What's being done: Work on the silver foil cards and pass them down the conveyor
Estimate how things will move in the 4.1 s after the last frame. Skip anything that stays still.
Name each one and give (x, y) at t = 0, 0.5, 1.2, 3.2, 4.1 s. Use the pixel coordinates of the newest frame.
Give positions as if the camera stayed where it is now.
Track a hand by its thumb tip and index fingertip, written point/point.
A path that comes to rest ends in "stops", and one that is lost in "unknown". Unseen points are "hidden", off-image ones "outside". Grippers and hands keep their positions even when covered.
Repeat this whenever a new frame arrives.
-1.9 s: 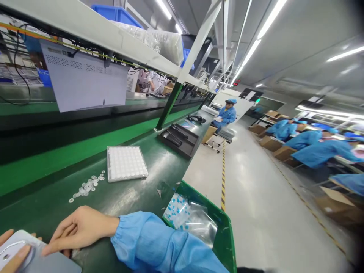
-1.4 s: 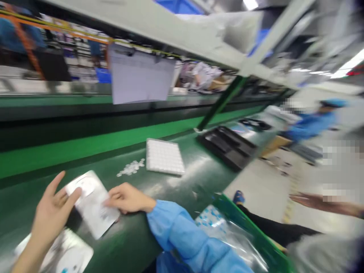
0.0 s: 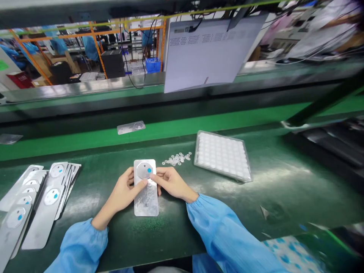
silver foil card: (146, 188) (140, 188) (140, 189) (145, 189) (138, 191)
left hand: (148, 180)/(144, 179) (151, 181)/(152, 187) (150, 183)/(150, 190) (149, 178)/(146, 177) (149, 176)/(147, 176)
right hand: (149, 178)/(148, 182) (154, 179)/(147, 175) (152, 179)/(148, 179) (339, 272)/(326, 264) (176, 166)/(174, 166)

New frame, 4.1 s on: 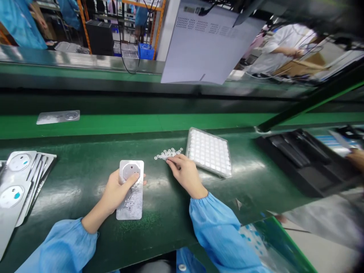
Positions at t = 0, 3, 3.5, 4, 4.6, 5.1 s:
silver foil card: (130, 190) outside stops
silver foil card: (8, 216) outside (62, 192) (120, 184) (124, 187) (124, 187)
left hand: (142, 173)/(139, 172) (19, 214)/outside unknown

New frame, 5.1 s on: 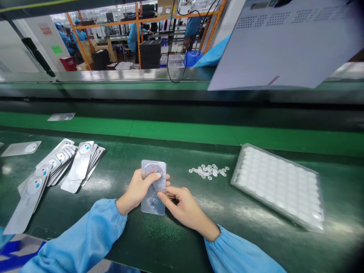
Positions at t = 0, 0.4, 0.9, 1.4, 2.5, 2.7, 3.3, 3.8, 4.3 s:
silver foil card: (154, 187) (153, 187) (157, 195) (159, 198) (158, 199) (158, 198) (168, 201) (166, 202) (166, 203)
left hand: (163, 174)/(163, 175) (162, 171)/(162, 174) (168, 179)/(166, 186) (168, 185)/(163, 192) (168, 184)/(166, 188) (168, 182)/(168, 182) (172, 185)/(171, 194) stops
right hand: (157, 194)/(167, 207) (159, 191)/(162, 201) (173, 183)/(165, 176) (172, 183)/(166, 180) (174, 181)/(169, 181) (170, 183)/(170, 171) (170, 181)/(174, 193) (178, 179)/(172, 173) (177, 185)/(168, 181)

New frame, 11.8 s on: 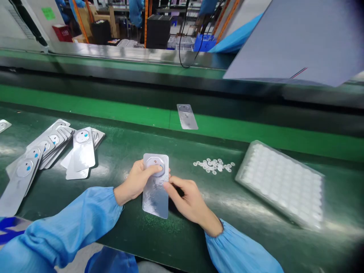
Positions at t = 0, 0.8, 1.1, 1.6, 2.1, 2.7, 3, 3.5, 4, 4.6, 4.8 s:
silver foil card: (155, 186) (161, 193) (161, 194) (162, 194) (161, 193) (163, 194) (166, 195) (168, 194) stops
left hand: (165, 169)/(166, 170) (170, 181)/(170, 182) (171, 183)/(168, 184) (171, 181)/(168, 183) (170, 179)/(166, 182) (173, 183)/(170, 184) (174, 185)/(169, 190) (174, 184)/(171, 187) stops
right hand: (165, 183)/(169, 196) (174, 178)/(168, 172) (174, 178)/(168, 175) (174, 178)/(170, 176) (173, 178)/(169, 179) (172, 177)/(175, 163) (170, 177)/(166, 179) (171, 177)/(168, 180) stops

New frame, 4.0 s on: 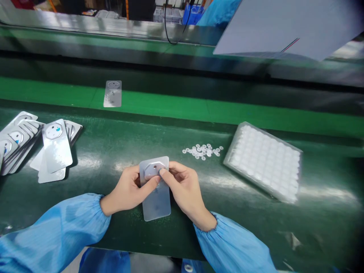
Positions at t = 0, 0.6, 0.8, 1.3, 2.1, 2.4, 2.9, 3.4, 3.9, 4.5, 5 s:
left hand: (162, 178)/(159, 181) (162, 178)/(160, 180) (162, 179)/(160, 180) (162, 179)/(160, 180) (162, 177)/(160, 178) (163, 178)/(160, 179) (164, 178)/(160, 179) (162, 175)/(160, 172) (162, 176)/(163, 170) (162, 177)/(164, 169) (161, 174)/(161, 172)
right hand: (158, 170)/(156, 174) (158, 172)/(157, 174) (159, 171)/(157, 175) (158, 173)/(157, 175) (158, 170)/(157, 175) (158, 170)/(157, 175) (158, 171)/(155, 173) (167, 169)/(161, 165) stops

